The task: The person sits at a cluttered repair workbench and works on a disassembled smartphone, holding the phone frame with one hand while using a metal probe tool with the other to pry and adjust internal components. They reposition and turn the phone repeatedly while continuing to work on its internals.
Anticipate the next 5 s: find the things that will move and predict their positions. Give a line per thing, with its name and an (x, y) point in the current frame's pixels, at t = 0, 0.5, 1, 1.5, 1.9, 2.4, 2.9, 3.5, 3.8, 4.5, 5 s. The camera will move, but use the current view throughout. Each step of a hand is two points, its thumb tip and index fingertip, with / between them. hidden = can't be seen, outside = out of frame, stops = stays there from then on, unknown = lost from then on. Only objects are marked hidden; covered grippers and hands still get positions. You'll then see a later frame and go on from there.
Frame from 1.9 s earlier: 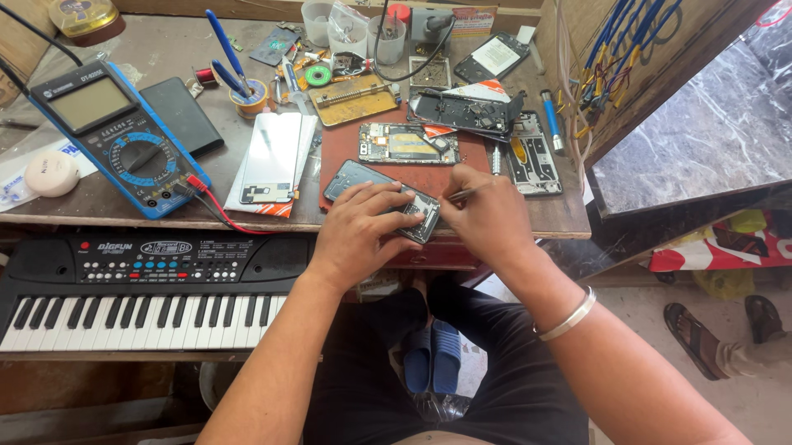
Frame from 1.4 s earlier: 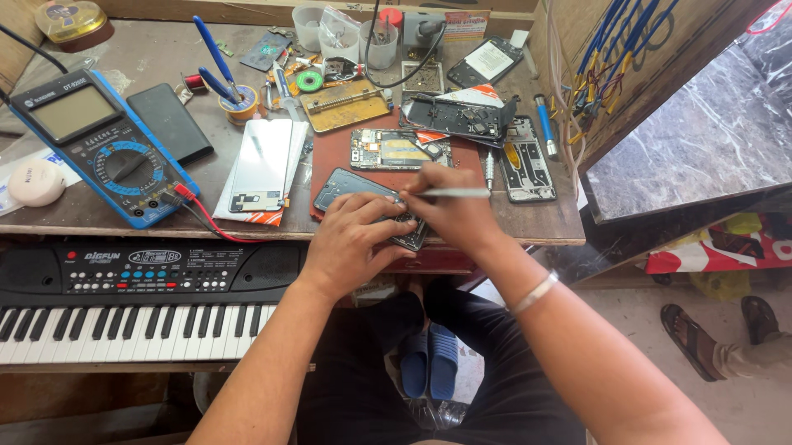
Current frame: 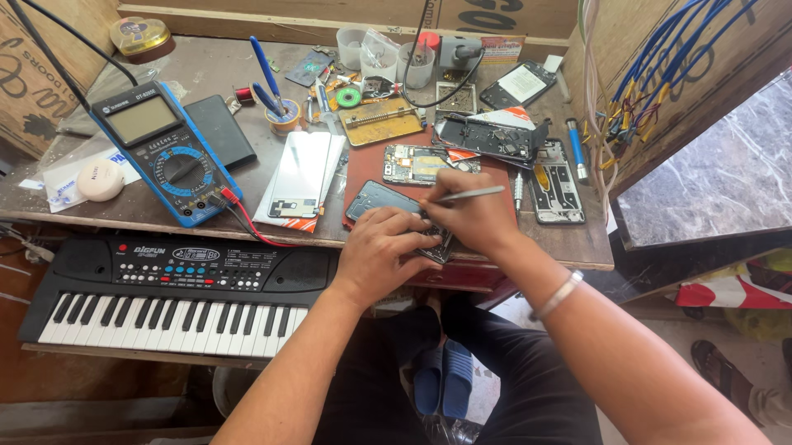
black smartphone frame: (398, 221) (406, 219) (420, 227) (425, 230) (428, 229) (426, 260) (414, 245) (411, 241) (411, 244) stops
metal tweezers: (465, 195) (509, 183) (531, 229) (511, 255) (485, 272) (491, 330) (503, 264) (510, 269) (509, 292) (498, 293) (505, 308)
left hand: (433, 266)/(433, 241) (435, 266)/(437, 241) (440, 270)/(444, 229) (418, 239)/(378, 187) (409, 224)/(376, 184) (430, 234)/(404, 181) (406, 219)/(388, 186) stops
right hand: (423, 204)/(437, 203) (453, 179)/(468, 177) (509, 213)/(506, 208) (465, 246)/(491, 229) (445, 270)/(479, 240) (437, 317)/(472, 294) (475, 245)/(476, 233) (480, 254)/(466, 254) (472, 285)/(468, 276) (456, 279)/(461, 273) (458, 291)/(465, 287)

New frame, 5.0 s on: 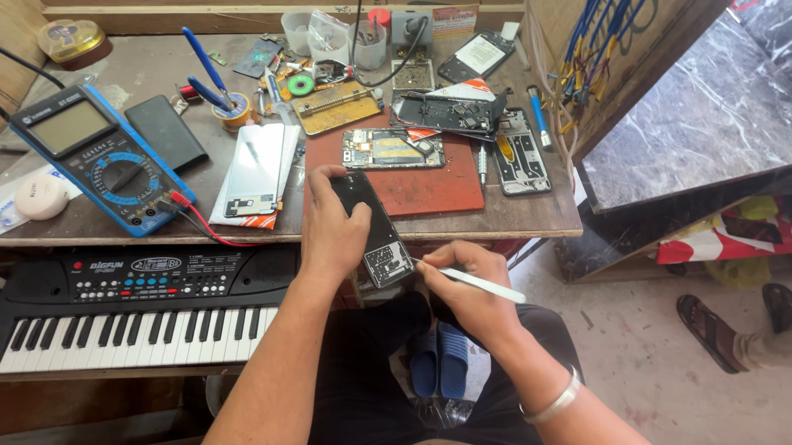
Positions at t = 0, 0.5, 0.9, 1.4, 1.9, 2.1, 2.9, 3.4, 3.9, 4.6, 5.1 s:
metal tweezers: (469, 279) (449, 251) (429, 215) (431, 206) (428, 203) (417, 182) (463, 200) (449, 216) (449, 231) (450, 224) (445, 227)
right hand: (421, 267)/(428, 262) (405, 240)/(414, 232) (386, 207)/(395, 198) (387, 202)/(395, 194) (385, 198)/(394, 192) (376, 184)/(383, 180) (416, 185)/(421, 177) (405, 208)/(406, 202) (408, 229)/(406, 211) (405, 222)/(411, 216) (398, 221)/(403, 217)

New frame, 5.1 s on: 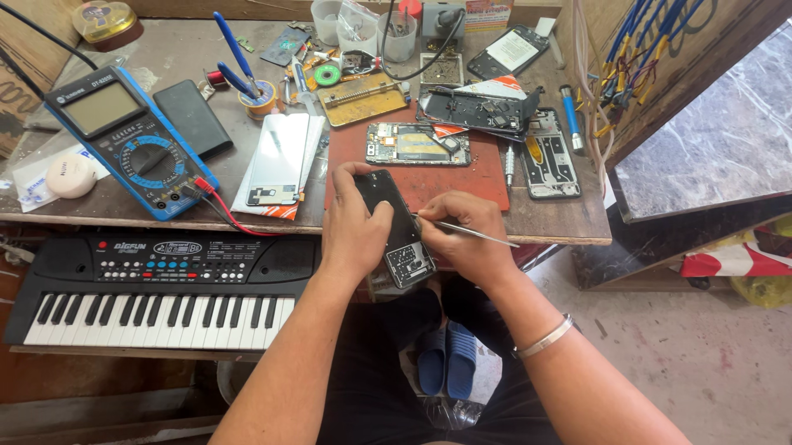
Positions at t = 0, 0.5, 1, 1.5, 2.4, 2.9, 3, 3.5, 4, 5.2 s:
metal tweezers: (468, 230) (451, 220) (445, 205) (441, 199) (445, 196) (443, 196) (444, 191) (448, 191) (495, 205) (491, 251)
right hand: (420, 221)/(425, 217) (408, 206)/(413, 197) (404, 192)/(412, 188) (402, 188)/(405, 182) (402, 191)/(406, 188) (406, 195)/(410, 191) (404, 192)/(409, 189) (411, 188)/(411, 185) (440, 187)/(451, 186) (449, 220)/(436, 219)

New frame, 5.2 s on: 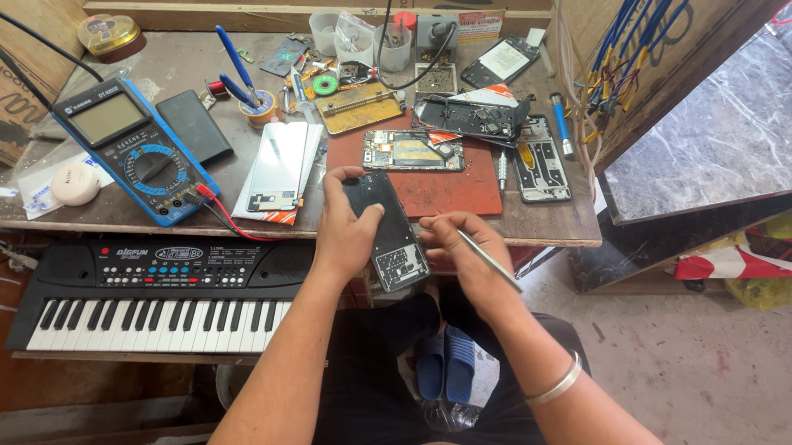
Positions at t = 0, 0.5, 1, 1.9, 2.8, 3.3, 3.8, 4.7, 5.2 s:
black smartphone frame: (385, 231) (436, 281) (446, 265) (425, 234) (441, 251) (441, 215) (374, 244) (343, 242) (332, 247)
metal tweezers: (481, 252) (510, 267) (525, 283) (492, 225) (513, 234) (551, 212) (565, 192) (405, 236) (390, 214)
left hand: (375, 209)/(354, 175) (424, 254)/(405, 211) (439, 236)/(423, 194) (420, 211)/(408, 176) (438, 227)/(429, 175) (434, 192)/(408, 134) (352, 216)/(326, 186) (323, 214)/(301, 183) (308, 218)/(289, 186)
right hand: (440, 223)/(428, 223) (449, 226)/(473, 244) (475, 252)/(498, 245) (459, 201)/(481, 201) (485, 191)/(504, 195) (532, 159)/(504, 168) (525, 150)/(510, 164) (423, 252)/(425, 239) (412, 238)/(413, 224)

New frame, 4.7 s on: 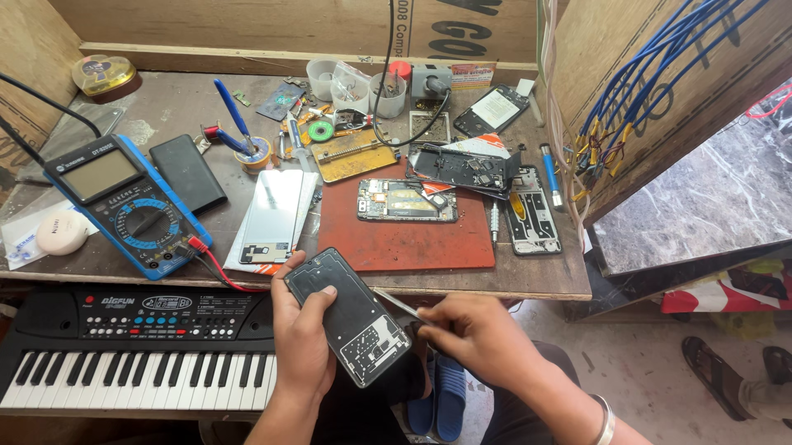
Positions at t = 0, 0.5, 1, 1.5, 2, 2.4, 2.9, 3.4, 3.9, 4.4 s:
black smartphone frame: (346, 316) (335, 323) (332, 327) (324, 330) (327, 330) (339, 269) (348, 271) (360, 274) (375, 278) (379, 285)
metal tweezers: (408, 309) (393, 286) (401, 262) (402, 247) (368, 281) (528, 273) (749, 378) outside (492, 319) (455, 301)
left hand: (327, 290)/(304, 253) (312, 297)/(292, 258) (309, 300)/(288, 261) (303, 304)/(281, 263) (306, 303)/(281, 261) (334, 252)/(312, 222) unknown
right hand: (427, 327)/(429, 311) (416, 312)/(416, 296) (415, 291)/(418, 280) (409, 281)/(408, 267) (391, 298)/(391, 284) (514, 278)/(505, 297) (685, 293)/(649, 296) outside (442, 284)/(426, 271) (419, 285)/(415, 275)

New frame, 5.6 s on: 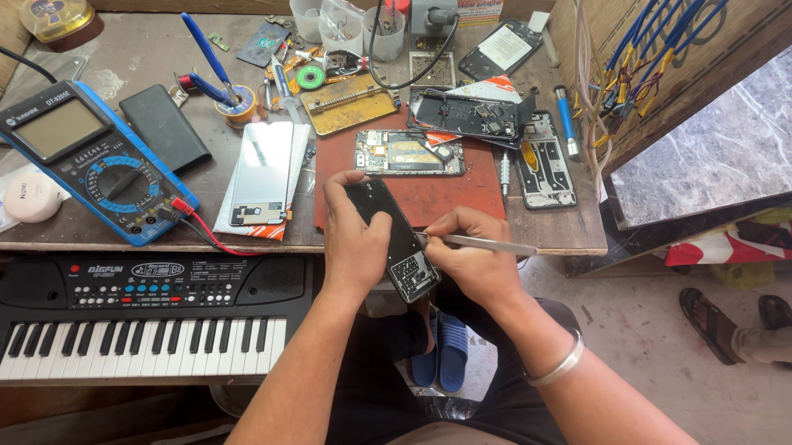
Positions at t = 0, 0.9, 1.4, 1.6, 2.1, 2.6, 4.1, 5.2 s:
black smartphone frame: (392, 240) (395, 241) (394, 241) (395, 241) (396, 241) (395, 242) (392, 263) (396, 263)
metal tweezers: (480, 244) (488, 245) (488, 247) (456, 221) (443, 205) (457, 205) (479, 243) (465, 223)
left hand: (378, 214)/(357, 176) (379, 213)/(358, 177) (379, 214)/(358, 178) (379, 214)/(358, 178) (376, 208)/(357, 175) (375, 212)/(359, 177) (380, 231)/(373, 194) (378, 232)/(368, 199)
right hand: (428, 238)/(432, 234) (434, 242)/(439, 240) (439, 251)/(440, 243) (413, 218)/(415, 211) (403, 202)/(408, 197) (403, 202)/(410, 198) (432, 226)/(423, 218) (416, 220)/(417, 219)

